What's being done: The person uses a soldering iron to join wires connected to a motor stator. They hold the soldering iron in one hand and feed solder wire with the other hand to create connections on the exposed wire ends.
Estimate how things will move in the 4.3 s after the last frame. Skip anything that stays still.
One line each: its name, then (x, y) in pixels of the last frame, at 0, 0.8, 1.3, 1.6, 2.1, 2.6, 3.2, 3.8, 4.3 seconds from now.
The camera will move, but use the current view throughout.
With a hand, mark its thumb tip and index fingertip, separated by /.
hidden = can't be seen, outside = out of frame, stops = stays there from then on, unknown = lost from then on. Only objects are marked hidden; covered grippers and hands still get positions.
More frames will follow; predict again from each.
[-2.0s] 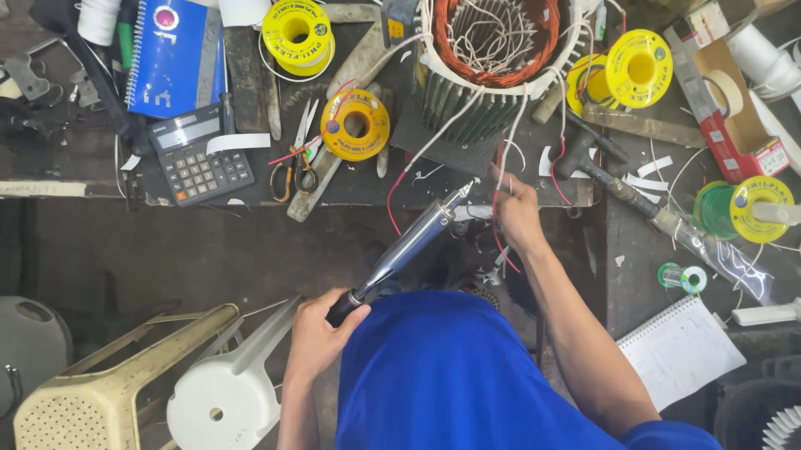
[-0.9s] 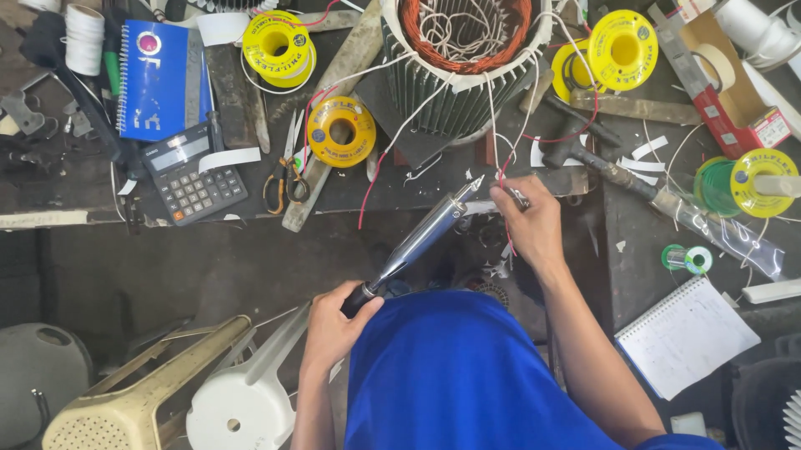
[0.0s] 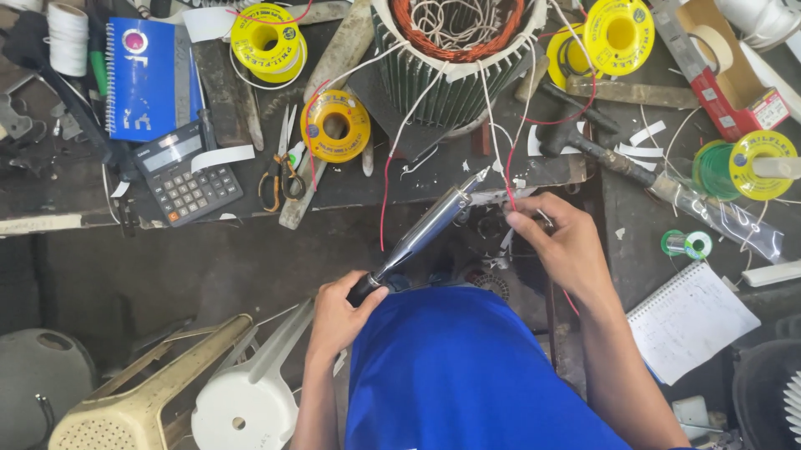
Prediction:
short piece of solder wire: (543, 217) (541, 212) (535, 190) (534, 194) (536, 221) (538, 227) (550, 225) (585, 252) (605, 300)
right hand: (505, 216)/(505, 205) (503, 209)/(504, 192) (497, 185)/(500, 176) (502, 186)/(502, 186) (501, 212)/(509, 200) (504, 218)/(510, 205) (517, 213)/(535, 173) (577, 265)/(562, 213) (594, 313)/(570, 280)

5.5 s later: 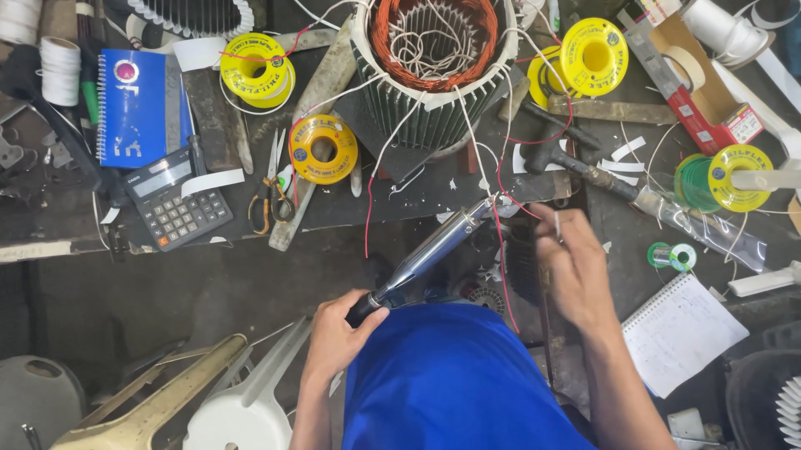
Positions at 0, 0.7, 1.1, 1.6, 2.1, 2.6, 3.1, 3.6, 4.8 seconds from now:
short piece of solder wire: (557, 225) (518, 202) (512, 204) (511, 205) (508, 205) (504, 207) stops
right hand: (548, 242)/(531, 229) (535, 210)/(536, 204) (524, 213)/(525, 209) (523, 214)/(522, 211) (520, 213)/(518, 209) (514, 214)/(514, 213) (512, 213)/(513, 211) (508, 211)/(508, 209) (506, 211)/(505, 206)

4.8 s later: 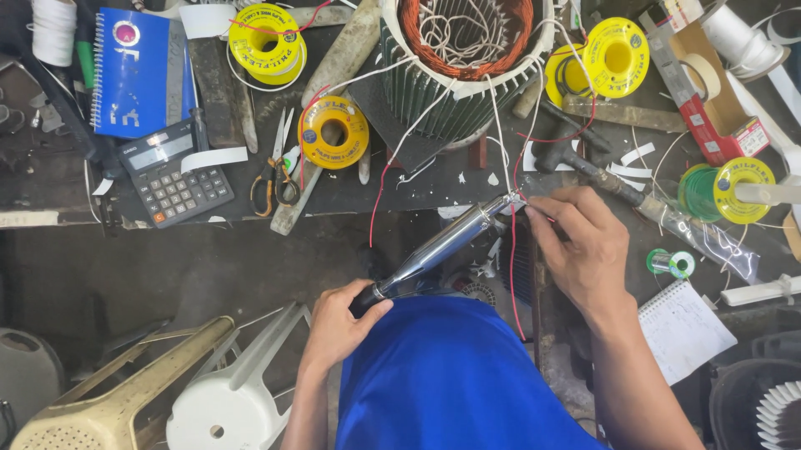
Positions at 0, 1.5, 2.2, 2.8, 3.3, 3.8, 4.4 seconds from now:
chrome soldering iron with black handle: (429, 251) (429, 251) (391, 250) (374, 255) (377, 257) (378, 263) (378, 251)
short piece of solder wire: (522, 200) (535, 223) (507, 220) hidden hidden hidden hidden
finned motor stator with copper windings: (463, 54) (463, 54) (463, 54) (463, 54) (462, 31) (453, 30) (465, 25)
white and red lead wire: (511, 198) (511, 198) (490, 196) (467, 187) (467, 187) (467, 187) (554, 132)
left hand: (390, 306)/(380, 293) (390, 305)/(381, 293) (362, 307)/(354, 305) (353, 314)/(346, 314) (357, 318)/(350, 316) (361, 321)/(352, 318) (360, 310)/(354, 307)
right hand: (529, 208)/(528, 202) (511, 240)/(518, 226) (489, 222)/(489, 218) (479, 227)/(477, 218) (519, 116)/(547, 81) (522, 104)/(535, 68) (505, 156)/(529, 123)

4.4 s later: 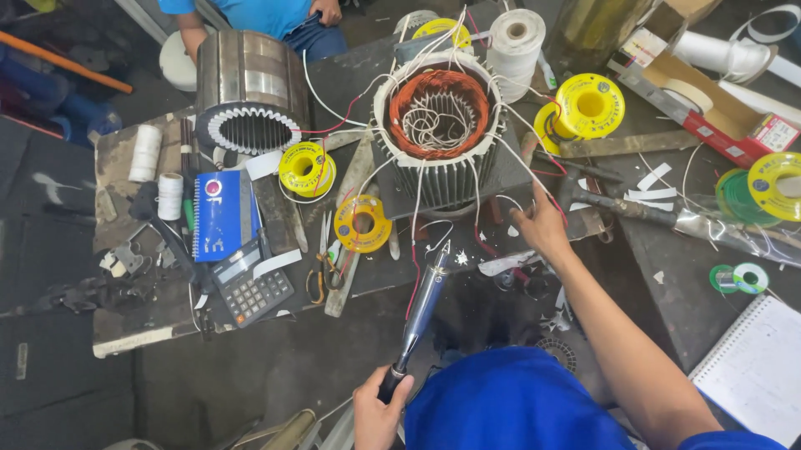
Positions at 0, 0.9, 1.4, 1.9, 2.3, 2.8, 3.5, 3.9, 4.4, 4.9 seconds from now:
chrome soldering iron with black handle: (417, 319) (414, 318) (414, 318) (414, 318) (420, 316) (425, 314) (427, 312) (428, 313) (434, 310) (439, 309)
white and red lead wire: (541, 185) (519, 217) stops
white and red lead wire: (477, 228) (477, 228) (459, 247) (490, 254) (494, 244) (507, 236) (513, 235) (505, 233) (500, 251) (492, 253)
left hand: (409, 378)/(405, 376) (405, 376)/(400, 374) (406, 378)/(399, 375) (405, 377)/(401, 376) (409, 374)/(403, 373) (414, 373)/(409, 374) (414, 369)/(409, 370) (414, 370)/(409, 371) (418, 367)/(411, 367) (421, 364)/(414, 363)
right hand: (515, 211)/(531, 178) (499, 240)/(507, 219) (455, 246)/(438, 235) (489, 275)/(484, 274) (494, 256)/(483, 245) (499, 244)/(498, 235) (511, 244)/(509, 230) (506, 245)/(505, 232) (498, 277)/(498, 265) (494, 291)/(494, 278)

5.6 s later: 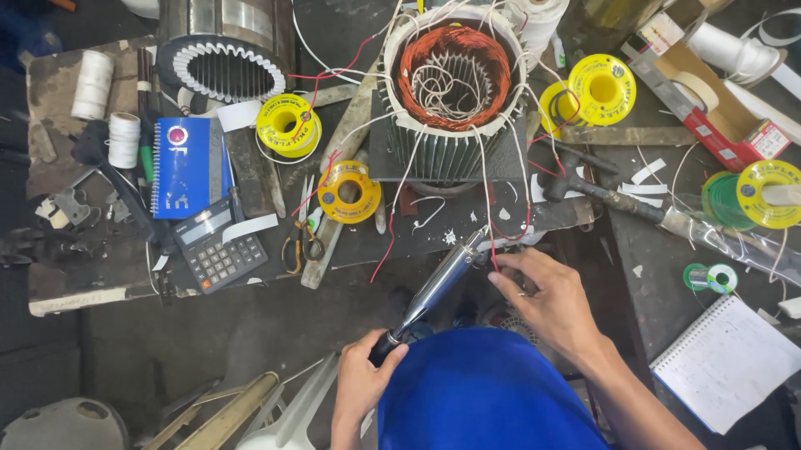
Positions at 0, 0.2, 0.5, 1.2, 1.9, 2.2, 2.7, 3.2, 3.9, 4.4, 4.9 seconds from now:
short piece of solder wire: hidden hidden hidden hidden (569, 252) (570, 244) (529, 247) (520, 260) (536, 229) (528, 225) (519, 236)
right hand: (492, 280)/(494, 261) (493, 277)/(496, 260) (494, 277)/(497, 258) (500, 280)/(504, 258) (584, 266)/(557, 237) (583, 254)/(550, 234) (511, 270)/(519, 261) (507, 273)/(511, 269) (545, 244)/(538, 226) (547, 238)/(546, 233) (533, 245)/(534, 239)

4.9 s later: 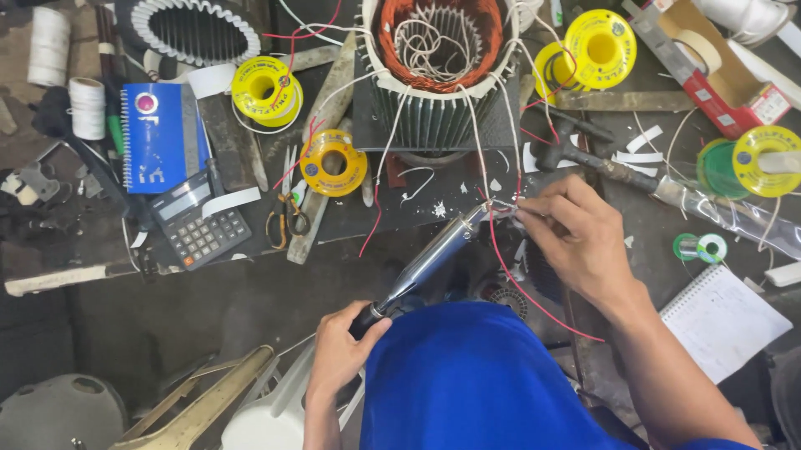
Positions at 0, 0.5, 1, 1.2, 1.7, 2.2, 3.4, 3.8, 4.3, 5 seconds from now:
short piece of solder wire: (506, 204) (505, 205) (504, 207) (519, 212) (507, 227) (521, 209) (498, 208) (502, 204) (502, 203) (496, 205)
right hand: (520, 213)/(520, 207) (520, 214)/(522, 208) (518, 216)/(519, 209) (516, 222)/(522, 222) (491, 248)/(495, 247) (512, 230)/(503, 216) (511, 215)/(514, 210) (518, 210)/(522, 208) (517, 209)/(519, 206) (511, 210)/(513, 207)

